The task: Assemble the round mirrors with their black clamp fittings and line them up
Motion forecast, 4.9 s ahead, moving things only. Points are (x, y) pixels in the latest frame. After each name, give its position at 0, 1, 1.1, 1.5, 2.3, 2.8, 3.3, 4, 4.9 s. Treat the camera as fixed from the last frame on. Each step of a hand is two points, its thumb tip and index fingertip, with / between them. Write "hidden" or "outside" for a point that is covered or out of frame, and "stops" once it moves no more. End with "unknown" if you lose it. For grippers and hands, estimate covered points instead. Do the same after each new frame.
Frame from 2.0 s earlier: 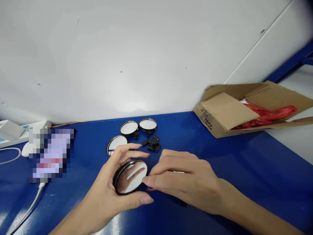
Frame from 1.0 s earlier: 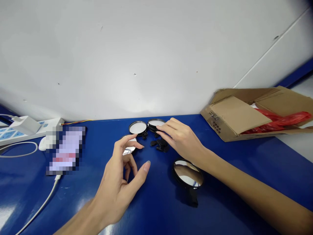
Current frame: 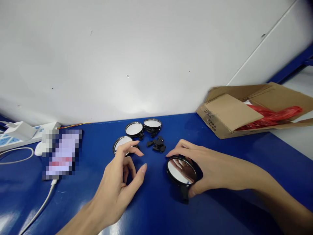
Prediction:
round black-rimmed mirror: (181, 170) (156, 173) (155, 172) (153, 167) (141, 150) (142, 151) (137, 175) (140, 200) (139, 189)
small black clamp fitting: (185, 194) (156, 196) (152, 194) (156, 195) (155, 165) (159, 165) (163, 182) (170, 213) hidden
left hand: (142, 165)/(140, 145) (146, 167)/(146, 156) (146, 166)/(146, 156) (146, 160)/(149, 148) (140, 153)/(132, 135) (141, 156)/(134, 135) (144, 176)/(145, 154) (149, 217)/(149, 207) (139, 192)/(155, 174)
right hand: (189, 195)/(168, 159) (163, 178)/(148, 173) (161, 170)/(148, 169) (159, 157)/(151, 148) (153, 164)/(159, 164) (152, 168)/(160, 171) (146, 186)/(155, 180) (162, 225)/(164, 229) (166, 138)/(170, 143)

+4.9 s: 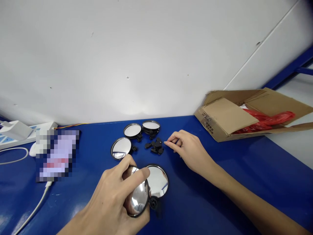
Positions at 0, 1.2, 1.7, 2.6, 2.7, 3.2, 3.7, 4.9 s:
round black-rimmed mirror: (137, 192) (137, 190) (132, 175) (131, 126) (131, 128) stops
left hand: (136, 195)/(153, 176) (137, 192)/(151, 174) (140, 179)/(135, 157) (142, 165)/(134, 172) (143, 166)/(135, 173) (144, 167)/(135, 175) (143, 166)/(132, 176) unknown
right hand: (164, 141)/(169, 145) (164, 142)/(166, 142) (152, 179)/(150, 172) (138, 130)/(140, 134) (137, 130)/(140, 135) (136, 133)/(141, 135) (142, 135)/(145, 135) (159, 167)/(158, 164)

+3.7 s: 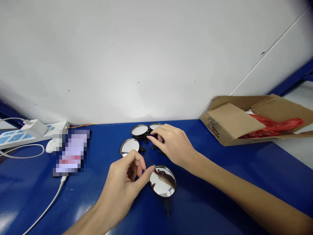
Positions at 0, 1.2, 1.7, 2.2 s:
right hand: (150, 137)/(152, 137) (167, 168)/(166, 165) stops

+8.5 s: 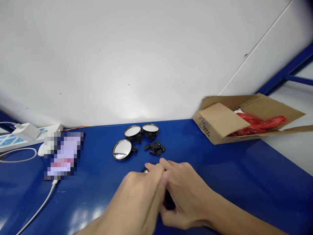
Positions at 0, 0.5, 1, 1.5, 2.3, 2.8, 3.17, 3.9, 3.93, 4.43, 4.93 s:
round black-rimmed mirror: (148, 172) (157, 179) (154, 190) (148, 171) (138, 187) (133, 190) (110, 155) (119, 147) (120, 147) stops
small black clamp fitting: hidden (160, 205) (172, 212) (166, 185) (154, 198) (168, 202) (157, 162) (153, 159) stops
left hand: (158, 179)/(157, 200) (133, 170)/(132, 184) (139, 177)/(139, 175) (152, 189)/(148, 147) (144, 191)/(150, 165) (138, 188)/(148, 179) (121, 151)/(118, 139) (133, 152)/(120, 137) (133, 151)/(120, 137) (136, 151)/(120, 136) (134, 154)/(120, 136)
right hand: (161, 203)/(150, 175) (162, 198)/(150, 169) (162, 213)/(143, 163) (153, 192)/(147, 145) (144, 203)/(153, 194) (159, 204)/(163, 217) (159, 161)/(158, 172) (153, 159)/(151, 159) stops

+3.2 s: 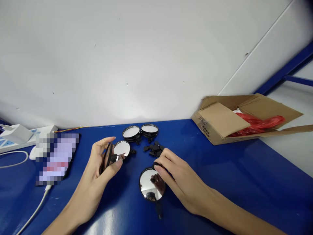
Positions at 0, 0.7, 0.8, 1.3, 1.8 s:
round black-rimmed mirror: (107, 159) (117, 149) (117, 149) stops
left hand: (119, 155)/(115, 141) (131, 154)/(118, 139) (132, 154)/(118, 139) (134, 153)/(118, 137) (133, 156)/(117, 138)
right hand: (159, 164)/(157, 175) (152, 161)/(150, 161) stops

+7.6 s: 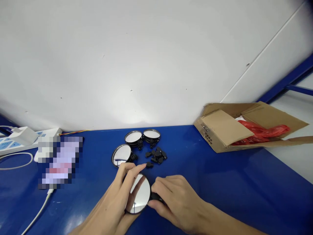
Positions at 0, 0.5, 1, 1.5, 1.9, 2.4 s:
round black-rimmed mirror: (137, 193) (141, 219) (138, 209) (138, 208) (139, 209) (136, 202)
small black clamp fitting: (156, 197) (154, 227) (160, 167) (155, 161) (153, 159) (153, 159)
left hand: (138, 199)/(146, 167) (144, 224)/(137, 228) (134, 210)/(151, 192) (137, 210)/(152, 191) (138, 210)/(152, 189) (138, 201)/(150, 183)
right hand: (149, 200)/(156, 199) (151, 234)/outside (155, 170)/(155, 164) (156, 162)/(151, 157) stops

